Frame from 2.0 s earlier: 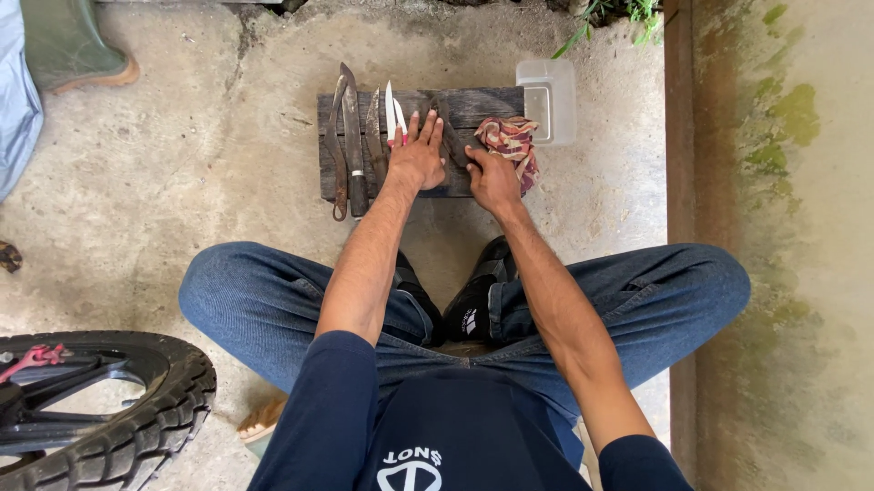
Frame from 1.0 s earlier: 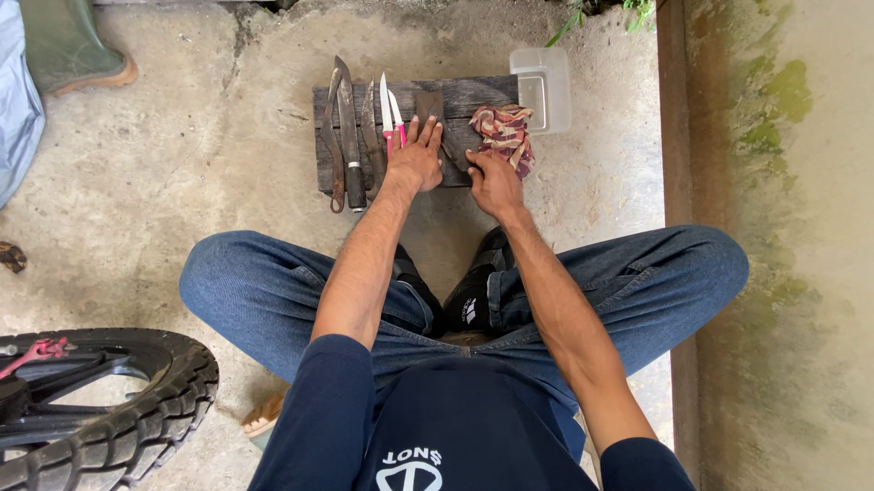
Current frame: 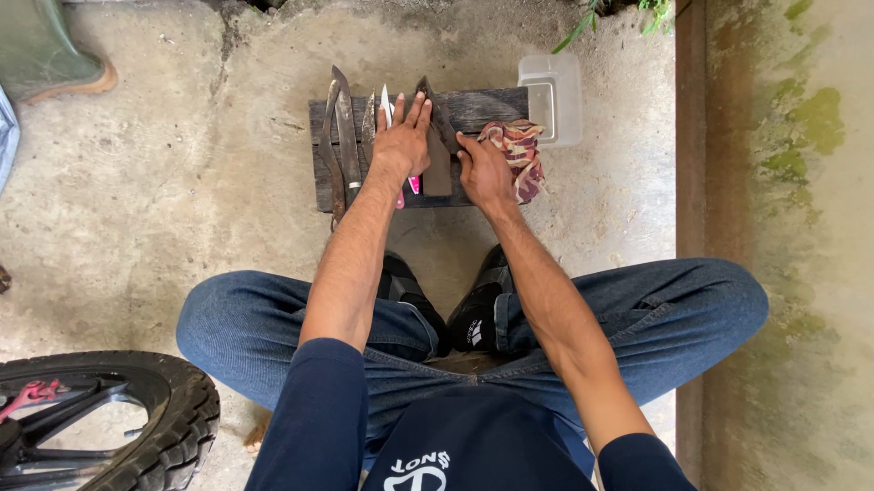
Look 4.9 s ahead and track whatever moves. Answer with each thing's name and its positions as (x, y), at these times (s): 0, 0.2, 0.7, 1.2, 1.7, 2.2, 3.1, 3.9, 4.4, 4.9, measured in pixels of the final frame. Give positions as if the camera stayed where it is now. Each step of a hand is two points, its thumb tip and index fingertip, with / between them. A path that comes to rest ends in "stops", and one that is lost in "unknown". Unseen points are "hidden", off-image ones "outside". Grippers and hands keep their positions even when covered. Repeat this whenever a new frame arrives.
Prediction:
dark curved knife: (448, 135) (446, 131) (447, 137) (458, 155) (461, 174) (462, 174) (451, 145) (447, 136) (453, 156) (461, 174)
left hand: (423, 157)/(426, 103) (417, 148)/(426, 98) (422, 158)/(427, 105) (432, 177)/(436, 124) (436, 191)/(440, 144) (433, 190)/(440, 145) (425, 166)/(429, 114) (418, 150)/(427, 103) (453, 155)/(432, 126) (460, 175)/(438, 145)
right hand: (460, 154)/(457, 136) (460, 145)/(457, 128) (458, 156)/(455, 139) (467, 172)/(464, 157) (476, 188)/(471, 173) (479, 189)/(474, 175) (461, 162)/(459, 145) (459, 153)/(456, 136) (464, 172)/(461, 156) (473, 187)/(469, 172)

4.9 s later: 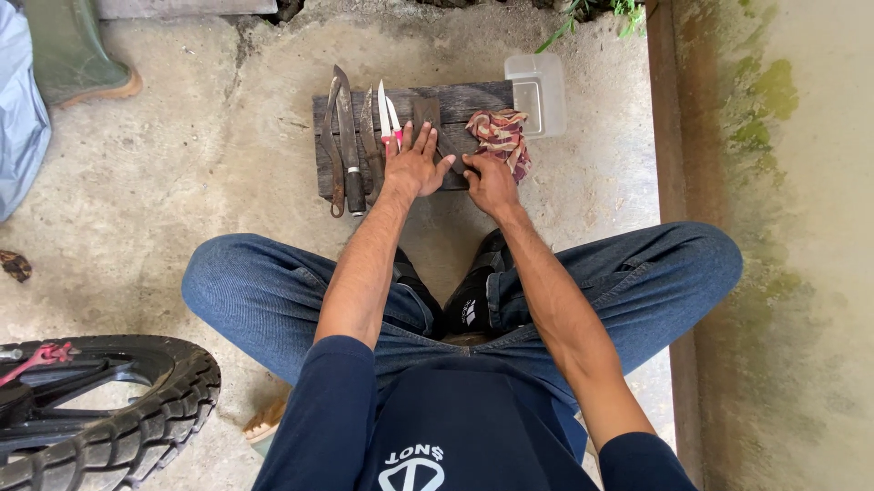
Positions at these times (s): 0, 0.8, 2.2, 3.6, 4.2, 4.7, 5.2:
dark curved knife: (453, 160) (454, 157) (442, 123) (458, 160) (453, 144) (447, 136) (447, 131)
left hand: (452, 158)/(432, 134) (450, 152)/(433, 131) (425, 124)/(423, 96) (444, 162)/(434, 136) (436, 151)/(422, 123) (423, 115)/(421, 108) (428, 103)/(431, 97)
right hand: (465, 173)/(461, 159) (468, 168)/(463, 155) (457, 140)/(453, 124) (473, 170)/(468, 159) (470, 163)/(469, 144) (453, 162)/(451, 143) (455, 159)/(448, 149)

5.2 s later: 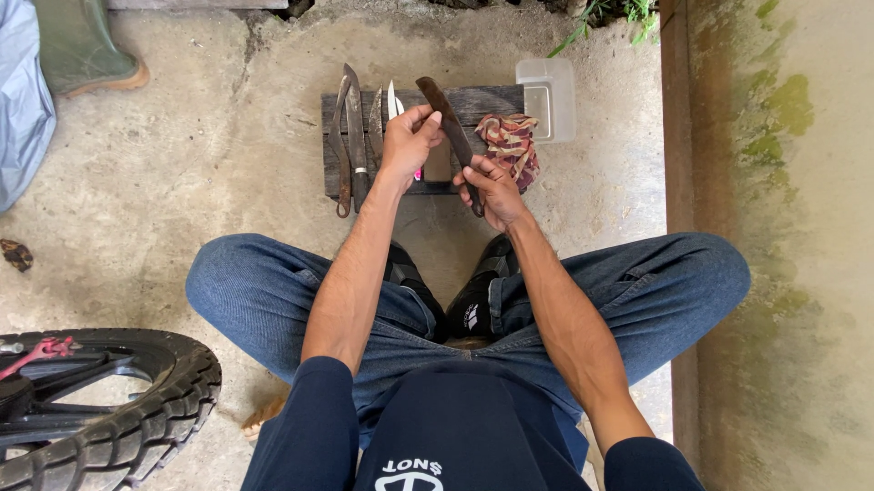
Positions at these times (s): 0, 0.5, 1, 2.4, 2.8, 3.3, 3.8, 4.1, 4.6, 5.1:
dark curved knife: (457, 140) (463, 139) (459, 139) (462, 160) (463, 162) (458, 152) (451, 139) stops
left hand: (440, 112)/(442, 106) (455, 126)/(449, 101) (451, 129)/(448, 100) (466, 168)/(445, 130) (467, 169)/(448, 138) (459, 154)/(441, 128) (450, 141)/(433, 115) (442, 130)/(428, 102) (444, 130)/(427, 101) (445, 138)/(429, 108)
right hand: (464, 170)/(458, 159) (463, 168)/(459, 158) (457, 173)/(452, 160) (465, 183)/(464, 160) (468, 186)/(464, 171) (464, 177)/(459, 163) (459, 163)/(453, 149) (458, 150)/(451, 133) (455, 149)/(449, 132) (457, 155)/(451, 140)

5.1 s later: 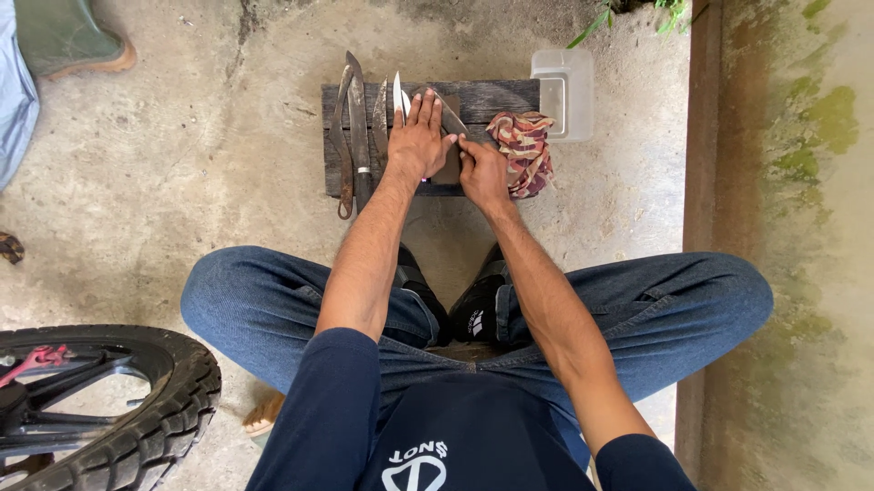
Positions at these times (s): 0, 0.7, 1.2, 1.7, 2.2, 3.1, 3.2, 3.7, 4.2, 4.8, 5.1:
dark curved knife: (457, 131) (464, 149) (466, 158) (467, 159) (462, 142) (456, 125) (455, 123) (458, 129) (468, 147) (470, 159) (469, 155)
left hand: (453, 134)/(436, 101) (462, 155)/(445, 123) (466, 166)/(448, 133) (465, 165)/(447, 132) unknown
right hand: (466, 152)/(459, 137) (470, 173)/(463, 158) (471, 181)/(466, 167) (471, 180)/(465, 167) (467, 164)/(461, 152) (462, 146)/(456, 133) (461, 145)/(455, 132) (465, 151)/(460, 140) (472, 168)/(467, 158) (474, 181)/(469, 169) (472, 176)/(467, 164)

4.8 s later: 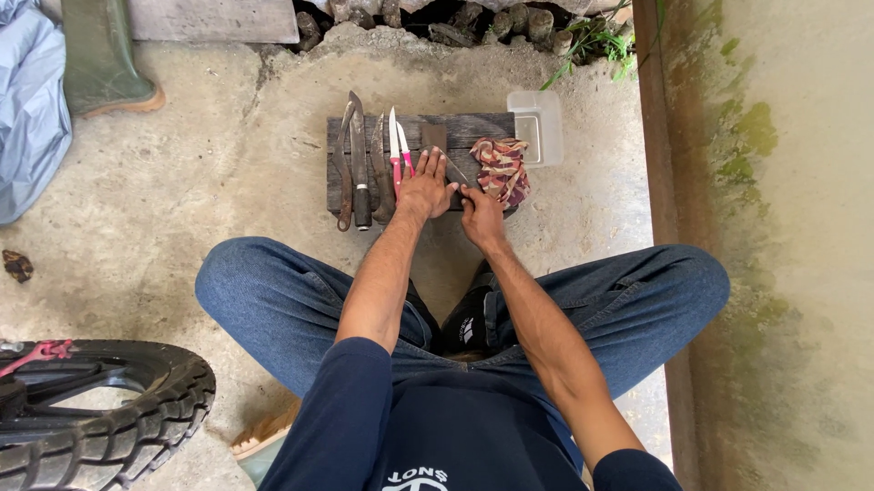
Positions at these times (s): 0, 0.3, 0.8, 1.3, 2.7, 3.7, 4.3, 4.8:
dark curved knife: (459, 180) (458, 177) (450, 160) (445, 147) (468, 178) (455, 158) (448, 146) (449, 154)
left hand: (457, 184)/(442, 159) (455, 179)/(442, 154) (445, 162)/(431, 138) (439, 150)/(424, 126) (464, 183)/(452, 156) (450, 161)/(437, 135) (442, 151)/(427, 126) (444, 159)/(428, 133)
right hand: (463, 200)/(459, 189) (461, 194)/(457, 184) (456, 178)/(451, 170) (448, 164)/(443, 154) (472, 195)/(470, 185) (458, 173)/(455, 164) (450, 164)/(446, 153) (452, 169)/(448, 160)

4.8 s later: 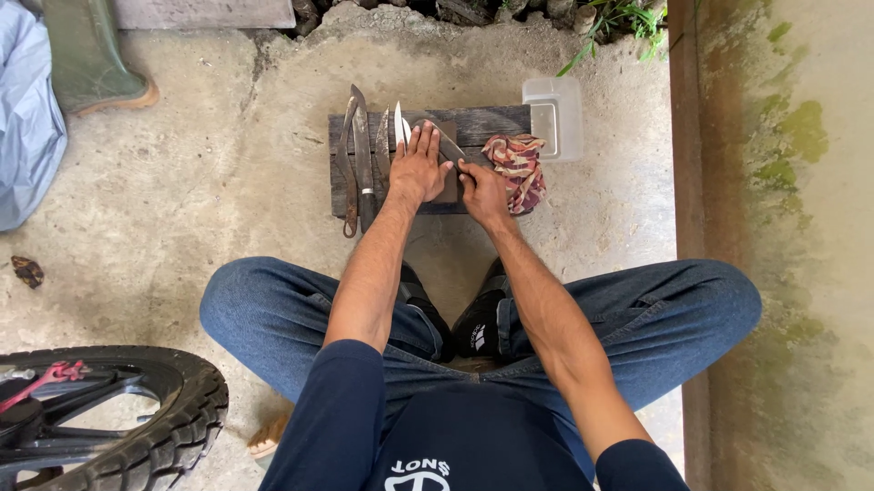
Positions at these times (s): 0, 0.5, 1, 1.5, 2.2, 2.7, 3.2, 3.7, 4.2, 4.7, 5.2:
dark curved knife: (456, 157) (464, 175) (471, 186) (467, 170) (459, 172) (458, 176) (452, 161) (443, 161) (447, 158) (455, 163) (459, 166)
red and cream patterned cloth: (516, 169) (516, 169) (516, 169) (516, 169) (516, 169) (516, 169) (516, 169) (513, 164) (499, 168) (458, 169) (464, 133)
left hand: (451, 162)/(434, 133) (459, 181)/(443, 151) (466, 194)/(451, 162) (427, 146)/(414, 132) (453, 161)/(457, 148) (459, 171)/(459, 155) (459, 176)/(465, 169) (448, 173)/(454, 164) (456, 177)/(459, 159) (462, 181)/(466, 166) (464, 186)/(469, 171)
right hand: (460, 174)/(456, 165) (470, 192)/(466, 181) (477, 205)/(474, 193) (474, 197)/(477, 178) (469, 197)/(465, 181) (464, 201)/(462, 186) (468, 187)/(466, 186) (508, 193)/(519, 158) (501, 175)/(516, 165) (464, 178)/(466, 160) (467, 142)/(470, 125)

